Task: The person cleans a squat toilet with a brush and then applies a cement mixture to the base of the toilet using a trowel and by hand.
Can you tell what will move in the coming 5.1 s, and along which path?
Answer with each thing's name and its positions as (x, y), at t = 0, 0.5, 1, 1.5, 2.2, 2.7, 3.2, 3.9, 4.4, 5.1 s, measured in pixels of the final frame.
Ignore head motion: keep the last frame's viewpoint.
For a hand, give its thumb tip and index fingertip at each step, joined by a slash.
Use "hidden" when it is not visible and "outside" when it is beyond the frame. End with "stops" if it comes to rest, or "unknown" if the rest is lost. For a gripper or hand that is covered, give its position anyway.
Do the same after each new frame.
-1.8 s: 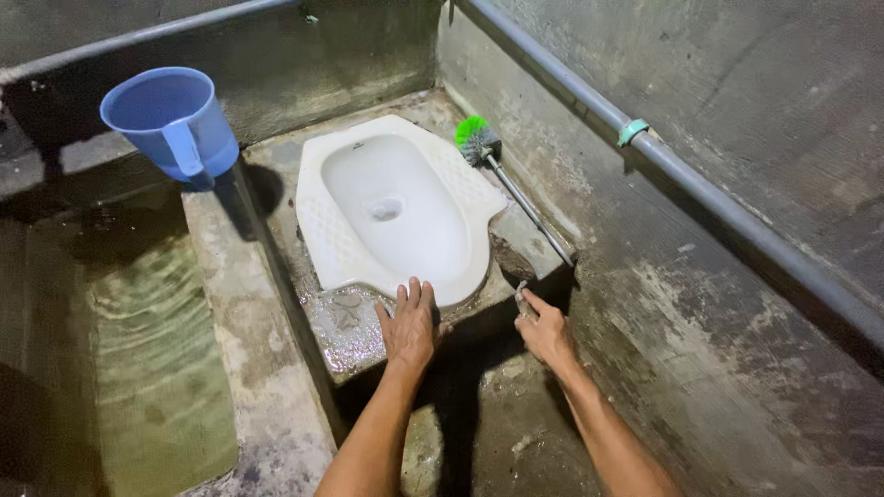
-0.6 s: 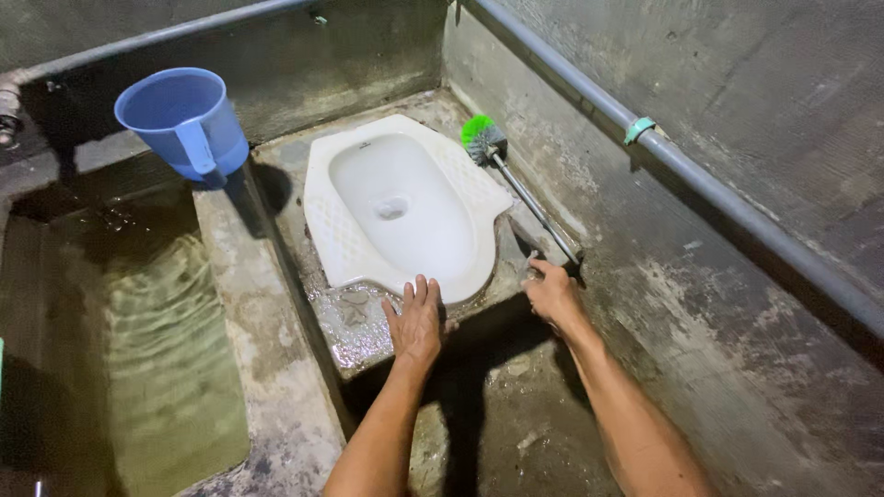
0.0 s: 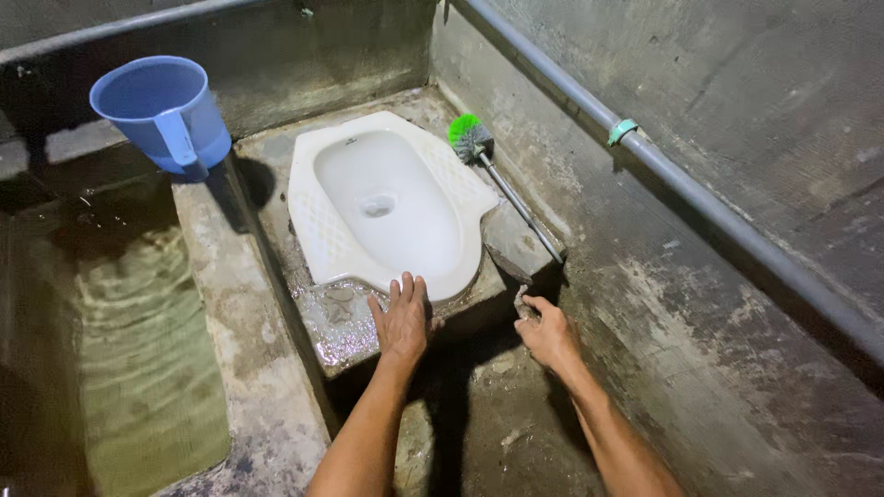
metal cement trowel: (518, 279) (506, 263) (499, 341) (465, 364) (482, 372) (483, 372) (482, 370) (483, 366) (480, 373) (492, 370)
left hand: (426, 322)/(416, 276) (416, 322)/(416, 280) (400, 315)/(413, 278) (373, 318)/(376, 288) (372, 306)/(372, 283) (373, 294)/(374, 281) (371, 291)/(371, 280) (376, 288)/(376, 279) (379, 286)/(371, 279) (377, 294)/(381, 284)
right hand: (519, 325)/(526, 299) (510, 307)/(512, 280) (510, 407)/(512, 370) (496, 419)/(488, 387) (512, 423)/(505, 393) (512, 427)/(504, 398) (521, 429)/(504, 397) (512, 426)/(504, 393) (512, 426)/(503, 397) (520, 428)/(512, 398)

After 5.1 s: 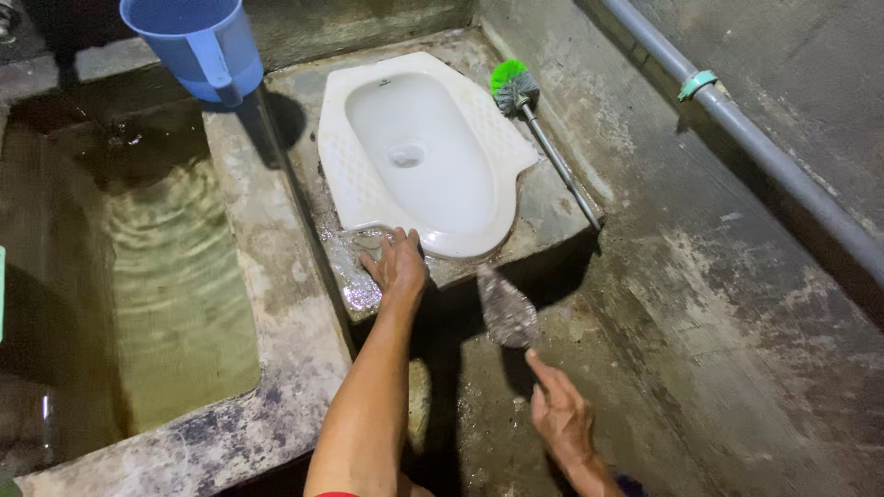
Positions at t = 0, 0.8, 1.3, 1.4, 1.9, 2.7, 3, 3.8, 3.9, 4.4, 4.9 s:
metal cement trowel: (517, 329) (517, 326) (505, 324) (511, 323) (502, 325) (498, 325) (500, 327) (512, 324) (514, 323) (521, 319) (535, 311)
left hand: (407, 242)/(410, 231) (407, 243)/(410, 229) (438, 259)/(414, 229) (433, 260)/(416, 231) (408, 246)/(412, 225) (408, 238)/(412, 226) (409, 240)/(410, 225) (408, 248)/(413, 231) (405, 251)/(411, 228) (406, 250)/(411, 230) (426, 259)/(416, 233)
right hand: (540, 387)/(536, 358) (540, 382)/(536, 353) (531, 383)/(530, 348) (526, 381)/(529, 350) (527, 378)/(523, 350) (513, 385)/(515, 344) (520, 394)/(520, 353) (530, 391)/(532, 351) (531, 388)/(532, 349) (536, 384)/(541, 346) (543, 375)/(551, 339)

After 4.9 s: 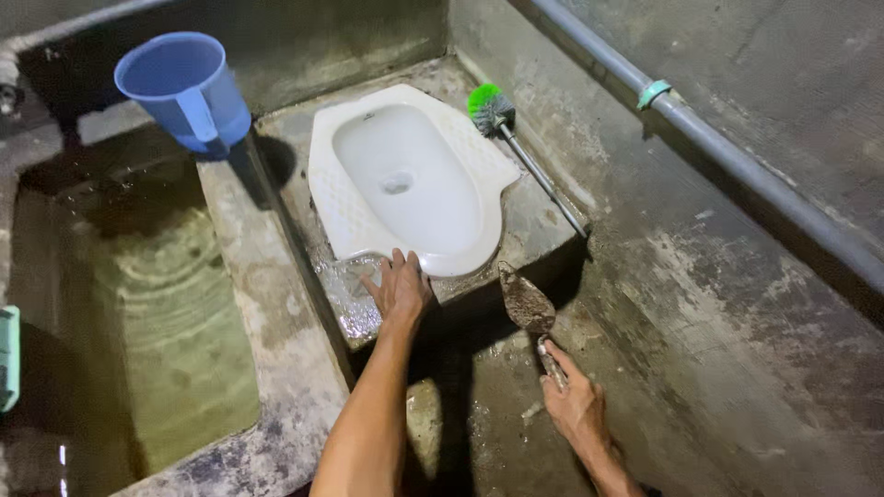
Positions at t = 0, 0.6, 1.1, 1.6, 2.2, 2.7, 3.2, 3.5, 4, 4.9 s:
metal cement trowel: (535, 318) (532, 295) (535, 256) (548, 266) (570, 303) (569, 320) (575, 354) stops
green and gray toilet brush: (524, 155) (524, 155) (524, 155) (524, 155) (524, 155) (524, 155) (524, 155) (515, 141) (531, 224) (530, 311)
left hand: (423, 277)/(412, 253) (487, 298)/(456, 244) (468, 285)/(479, 247) (511, 299)/(516, 261) (554, 349)/(541, 328) (540, 337)/(541, 317) (458, 234)/(449, 221) (455, 240)/(450, 230) (451, 245)/(447, 235) (435, 252)/(433, 239)
right hand: (549, 381)/(553, 344) (544, 353)/(552, 321) (554, 311)/(556, 279) (559, 316)/(567, 289) (580, 351)/(592, 332) (579, 343)/(591, 325) (557, 215)/(555, 194) (549, 196)/(539, 177) (544, 289)/(546, 260) (579, 418)/(570, 372)

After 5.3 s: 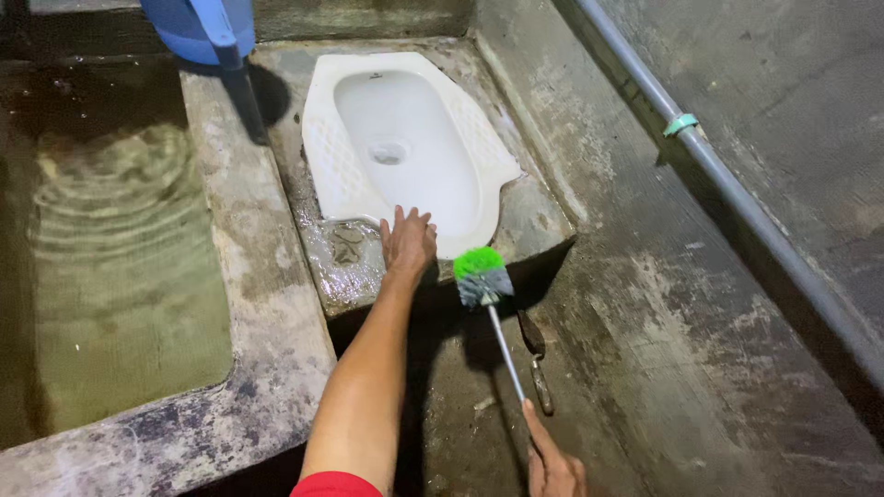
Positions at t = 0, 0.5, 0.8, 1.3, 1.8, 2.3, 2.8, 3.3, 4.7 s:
green and gray toilet brush: (503, 342) (473, 354) (522, 330) (537, 322) (517, 324) (474, 345) (502, 343) (526, 280) (569, 253)
left hand: (435, 229)/(430, 216) (414, 211)/(408, 205) (413, 218)/(405, 210) (417, 219)/(408, 205) (415, 223)/(407, 208) (416, 222)/(410, 209) (415, 220)/(409, 205) (456, 239)/(452, 225) (465, 239)/(461, 227)
right hand: (541, 445)/(537, 406) (534, 449)/(524, 414) (548, 440)/(553, 395) (558, 436)/(562, 396) (542, 426)/(548, 391) (523, 441)/(515, 405) (550, 442)/(547, 404) (538, 361)/(544, 329) (586, 333)/(587, 296)

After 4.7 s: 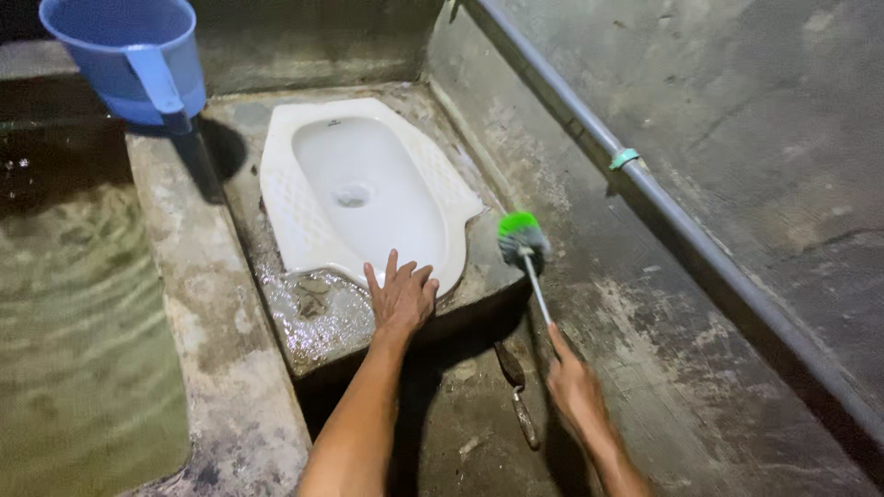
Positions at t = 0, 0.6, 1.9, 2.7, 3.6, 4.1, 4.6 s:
green and gray toilet brush: (536, 286) (559, 271) (551, 282) (546, 282) (547, 298) (548, 297) (526, 252)
right hand: (559, 366)/(556, 329) (612, 325)/(617, 302) (565, 321)/(559, 309) (548, 331)/(541, 321) (531, 349)/(524, 344) (539, 345)/(533, 338) (542, 305)/(534, 295)

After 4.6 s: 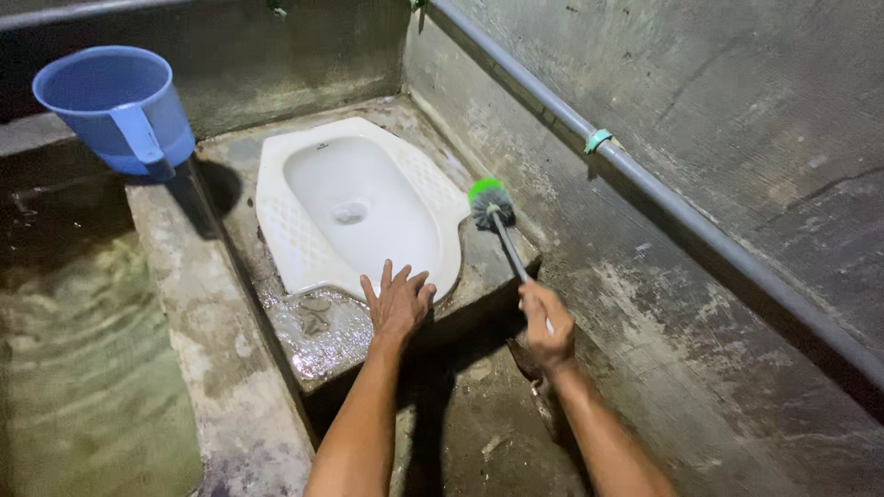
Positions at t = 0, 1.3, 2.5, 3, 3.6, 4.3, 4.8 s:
green and gray toilet brush: (508, 247) (505, 238) (495, 242) (508, 252) (511, 258) (497, 242) (527, 275)
right hand: (531, 298)/(523, 289) (495, 284)/(490, 283) (471, 296)/(465, 291) (486, 309)/(484, 304) (488, 317)/(483, 314) (467, 308)/(462, 306) (509, 335)/(507, 332)

